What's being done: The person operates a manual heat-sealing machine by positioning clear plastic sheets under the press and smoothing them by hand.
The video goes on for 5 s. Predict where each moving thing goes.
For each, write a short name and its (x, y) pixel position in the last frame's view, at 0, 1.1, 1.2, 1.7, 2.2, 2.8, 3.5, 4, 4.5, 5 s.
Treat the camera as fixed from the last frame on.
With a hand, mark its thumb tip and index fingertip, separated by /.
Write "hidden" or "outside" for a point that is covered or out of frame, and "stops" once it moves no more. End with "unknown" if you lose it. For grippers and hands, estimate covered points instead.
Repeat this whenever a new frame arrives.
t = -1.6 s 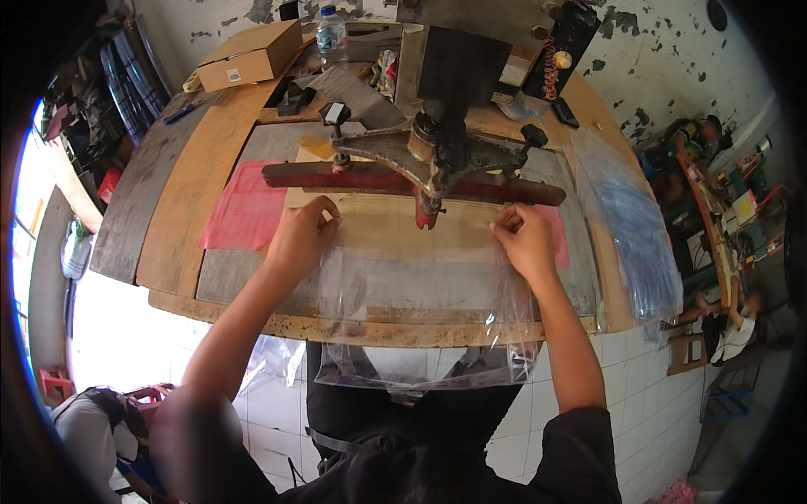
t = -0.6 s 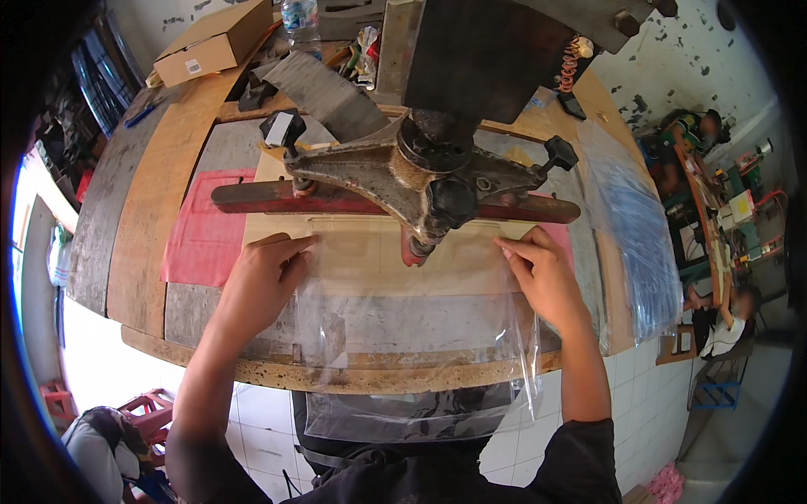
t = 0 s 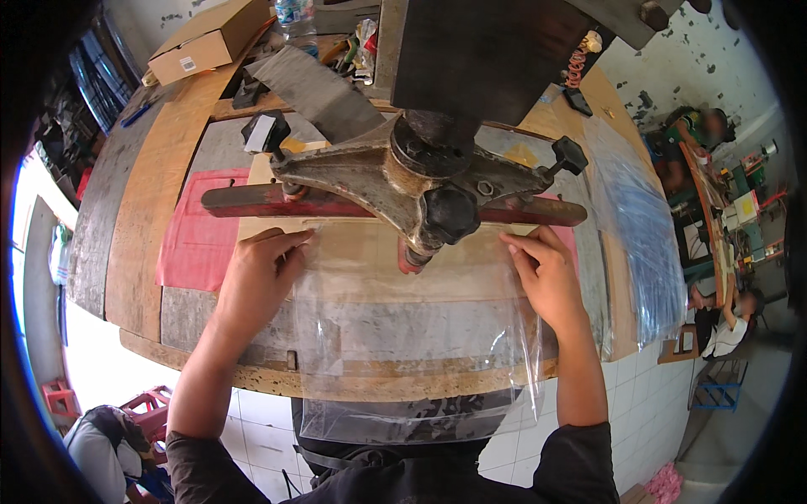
left hand: (303, 251)/(307, 232) (307, 253)/(310, 234) (307, 252)/(310, 234) (304, 246)/(308, 228) (303, 250)/(308, 233) (273, 324)/(266, 315) (258, 319)/(255, 328) (257, 317)/(250, 334) stops
right hand: (513, 250)/(505, 235) (520, 245)/(512, 230) (521, 247)/(512, 232) (518, 245)/(511, 228) (519, 258)/(512, 239) (556, 297)/(546, 286) (581, 312)/(561, 305) stops

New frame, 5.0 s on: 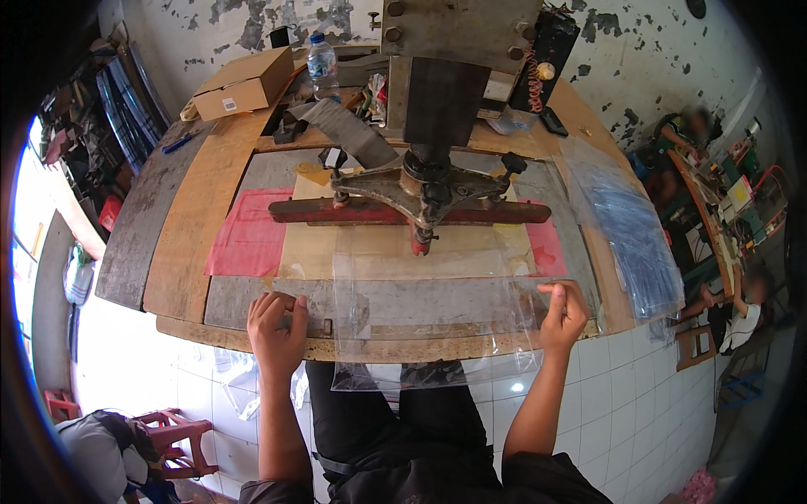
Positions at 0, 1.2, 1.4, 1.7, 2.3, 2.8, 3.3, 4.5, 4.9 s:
clear plastic sleeve: (434, 306) (434, 306) (434, 306) (434, 306) (434, 306) (434, 306) (434, 298) (416, 344) (415, 343)
left hand: (300, 299)/(292, 313) (301, 300)/(293, 314) (302, 300)/(294, 314) (302, 300)/(294, 314) (303, 300)/(296, 313) (304, 299)/(296, 312) (311, 303)/(305, 301) (332, 309)/(327, 300) (328, 309)/(325, 295)
right hand: (559, 285)/(546, 289) (561, 284)/(547, 289) (561, 284)/(548, 290) (561, 283)/(547, 290) (560, 283)/(548, 291) (554, 280)/(544, 287) (525, 255)/(525, 248) (527, 300)/(530, 282) unknown

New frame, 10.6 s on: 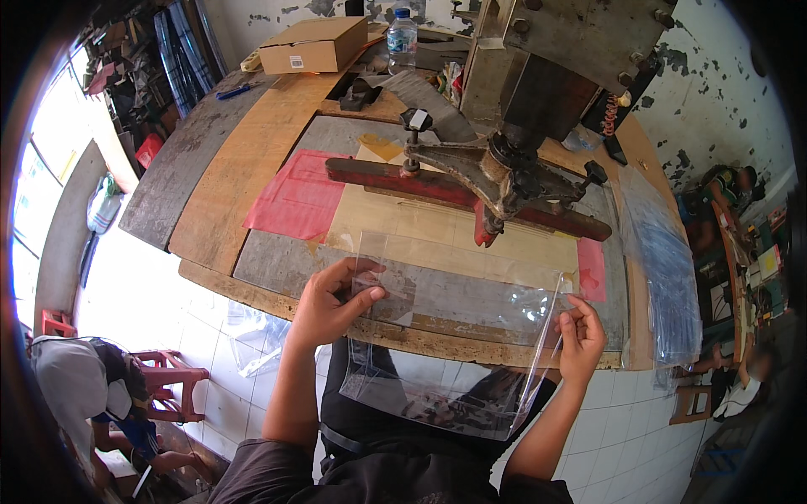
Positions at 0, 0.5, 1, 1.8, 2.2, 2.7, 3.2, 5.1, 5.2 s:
clear plastic sleeve: (453, 336) (453, 337) (453, 337) (453, 337) (452, 336) (450, 336) (455, 347) (442, 356) (441, 356)
left hand: (378, 291)/(373, 271) (378, 292)/(373, 271) (378, 291)/(373, 272) (380, 292)/(374, 272) (381, 286)/(364, 243) (376, 285)/(366, 244) (375, 304)/(371, 287) stops
right hand: (561, 314)/(568, 298) (562, 313)/(568, 298) (562, 314)/(568, 298) (562, 314)/(568, 298) (562, 314)/(569, 298) (561, 313)/(568, 295) (561, 329)/(562, 301) (562, 323)/(548, 320) (562, 323)/(548, 319)

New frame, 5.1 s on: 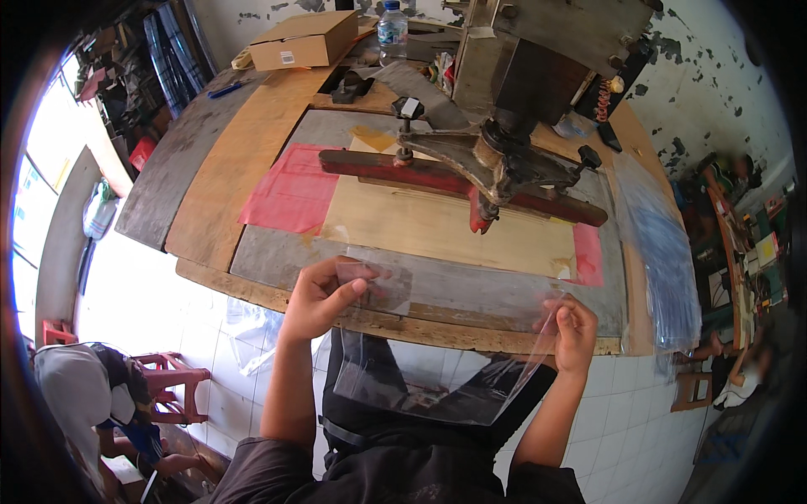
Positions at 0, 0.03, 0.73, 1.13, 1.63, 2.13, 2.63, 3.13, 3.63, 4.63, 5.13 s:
left hand: (361, 282)/(371, 275) (360, 283)/(372, 276) (368, 274)/(366, 228) (368, 274)/(363, 233) (366, 270)/(366, 234) stops
right hand: (561, 308)/(546, 306) (561, 308)/(546, 305) (559, 297)/(560, 282) (554, 298)/(558, 284) (553, 299)/(555, 287) (547, 320)/(544, 295) (545, 305)/(546, 285) stops

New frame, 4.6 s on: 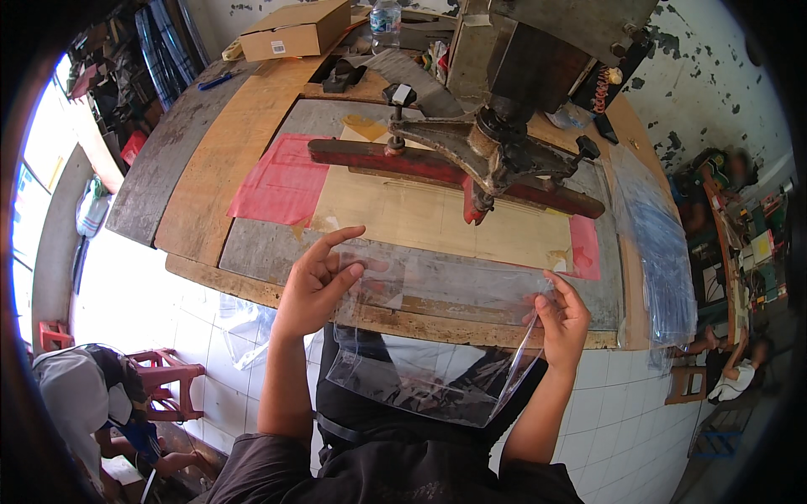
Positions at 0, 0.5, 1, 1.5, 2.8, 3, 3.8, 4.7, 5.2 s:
clear plastic sleeve: (439, 335) (439, 335) (438, 336) (438, 336) (440, 342) (442, 350) (453, 341) (458, 328) (456, 324)
left hand: (357, 268)/(360, 231) (358, 267)/(359, 230) (358, 268)/(358, 228) (358, 268)/(359, 228) (368, 313)/(356, 275) (368, 309)/(357, 275) (392, 283)/(381, 250) (441, 343)/(425, 281) (447, 355)/(441, 291)
right hand: (537, 296)/(544, 272) (537, 297)/(544, 273) (537, 295)/(543, 272) (537, 295)/(546, 271) (540, 334)/(542, 316) (547, 326)/(546, 314) (543, 296)/(544, 292) (514, 331)/(530, 291) (487, 345)/(503, 300)

